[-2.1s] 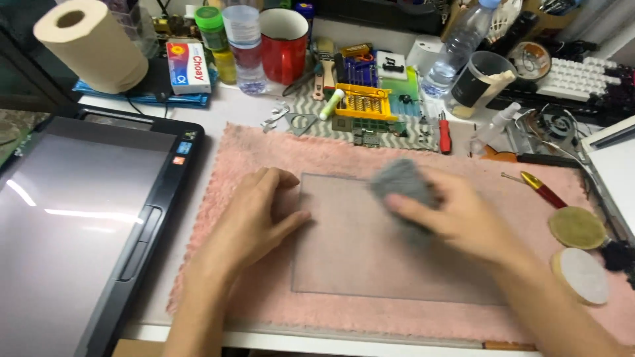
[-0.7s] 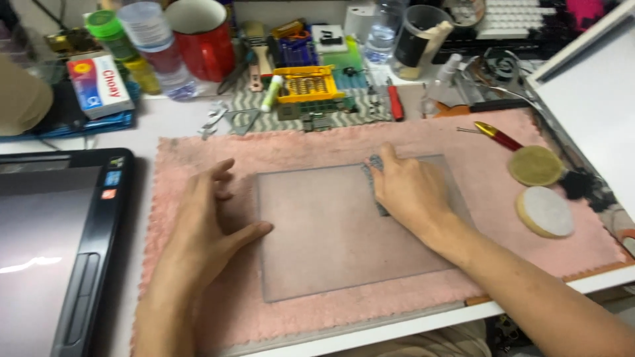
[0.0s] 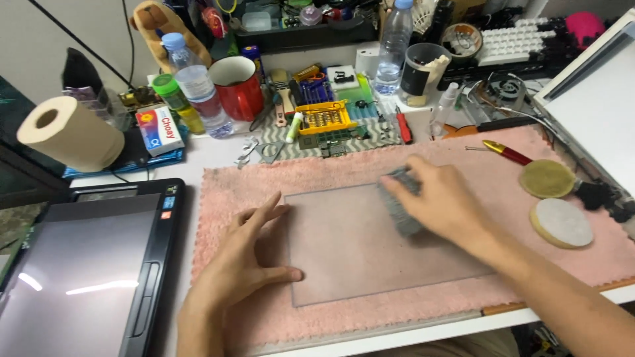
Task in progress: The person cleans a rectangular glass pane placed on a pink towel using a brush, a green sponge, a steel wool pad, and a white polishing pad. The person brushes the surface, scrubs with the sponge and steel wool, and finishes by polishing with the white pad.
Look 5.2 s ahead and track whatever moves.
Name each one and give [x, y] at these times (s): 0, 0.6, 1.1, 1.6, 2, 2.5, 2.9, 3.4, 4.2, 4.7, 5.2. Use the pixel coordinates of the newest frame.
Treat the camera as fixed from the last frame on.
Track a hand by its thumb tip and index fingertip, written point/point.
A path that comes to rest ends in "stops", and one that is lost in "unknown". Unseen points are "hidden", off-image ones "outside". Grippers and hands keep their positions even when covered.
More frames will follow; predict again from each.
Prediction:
gray scrubbing pad: [403, 200] [311, 238] [481, 202] [316, 259] [398, 250] [495, 177] [340, 174] [295, 194] [294, 229] [319, 273] [324, 309]
left hand: [301, 278]/[280, 193] [318, 278]/[281, 184] [314, 277]/[290, 190] [292, 228]/[298, 189] [295, 230]/[299, 196] [326, 247]/[324, 222] [325, 254]/[308, 229] [304, 234]/[288, 215] [303, 234]/[284, 186] [289, 217]/[300, 206] [289, 215]/[302, 205]
right hand: [386, 182]/[393, 186] [316, 224]/[316, 208] [490, 193]/[490, 185] [313, 234]/[317, 220] [403, 234]/[406, 225] [467, 180]/[489, 149] [338, 182]/[328, 167] [297, 202]/[275, 186] [308, 240]/[284, 213] [321, 325]/[285, 273] [336, 311]/[300, 302]

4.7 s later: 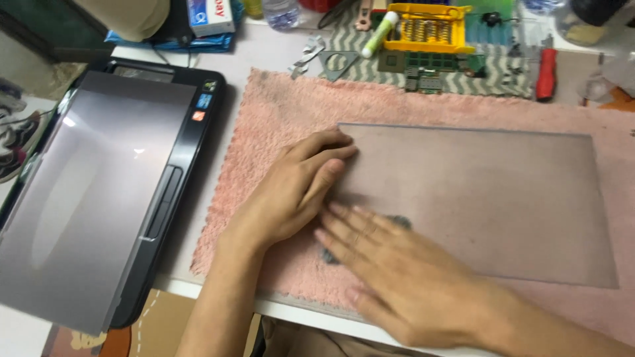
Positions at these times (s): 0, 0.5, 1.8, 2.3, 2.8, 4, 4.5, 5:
gray scrubbing pad: [357, 241] [351, 286] [376, 189] [426, 154] [385, 212] [495, 138] [442, 299] [496, 276]
left hand: [340, 164]/[358, 150] [341, 161]/[360, 150] [348, 179]/[357, 145] [337, 170]/[357, 154] [343, 181]/[347, 153] [347, 191]/[347, 150] [345, 193]/[346, 151] [345, 188]/[345, 147]
right hand: [342, 295]/[317, 230] [365, 293]/[326, 269] [387, 203]/[355, 170] [448, 178]/[408, 140] [404, 221]/[365, 190] [500, 171]/[486, 118] [501, 320]/[444, 288] [531, 290]/[492, 248]

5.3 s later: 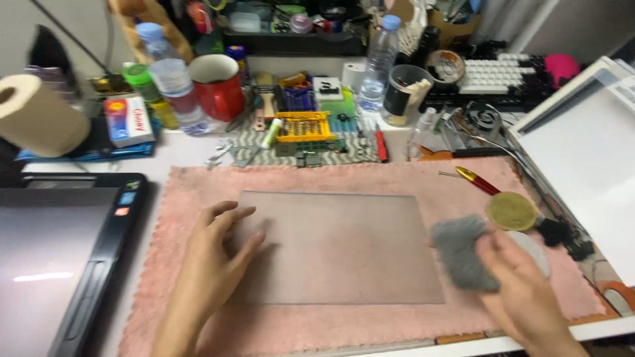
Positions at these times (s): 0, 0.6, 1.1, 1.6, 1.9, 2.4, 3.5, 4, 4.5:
translucent rectangular pane: [332, 248] [346, 257] [361, 258] [352, 259] [354, 263] [354, 261] [342, 247] [370, 236] [355, 244]
gray scrubbing pad: [464, 253] [481, 232] [294, 227] [434, 215] [371, 214] [374, 243] [487, 250] hidden hidden
left hand: [261, 236]/[253, 211] [260, 244]/[263, 228] [271, 251]/[254, 235] [268, 254]/[254, 241] [259, 250]/[254, 241] [257, 258]/[251, 233] [249, 243]/[247, 239] [232, 240]/[234, 229] [232, 247]/[233, 236]
right hand: [478, 247]/[466, 233] [481, 219]/[472, 206] [279, 209]/[281, 202] [424, 204]/[439, 205] [359, 196]/[366, 191] [379, 236]/[388, 234] [480, 231]/[497, 219] [528, 190]/[489, 193] [480, 239]/[467, 215]

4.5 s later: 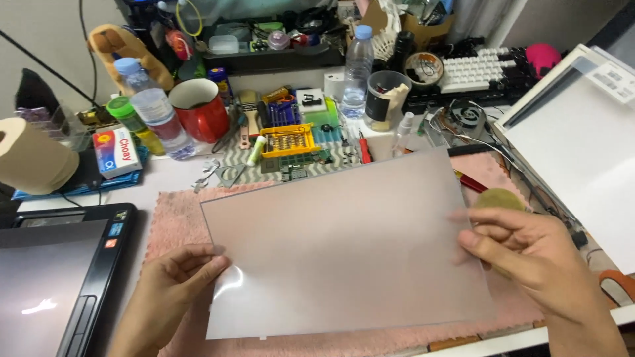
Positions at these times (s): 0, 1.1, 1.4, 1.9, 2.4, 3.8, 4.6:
round white polishing pad: hidden [281, 241] [261, 243] [259, 236] [269, 230] [283, 253] [316, 229]
left hand: [224, 265]/[225, 254] [257, 271]/[237, 229] [253, 273]/[222, 215] [257, 273]/[224, 207] [256, 274]/[223, 203] [251, 261]/[256, 238] [256, 268]/[257, 235]
right hand: [465, 239]/[451, 215] [286, 266]/[271, 243] [270, 256]/[249, 248] [273, 251]/[255, 241] [277, 248]/[263, 238] [292, 274]/[272, 261] [314, 247]/[298, 239]

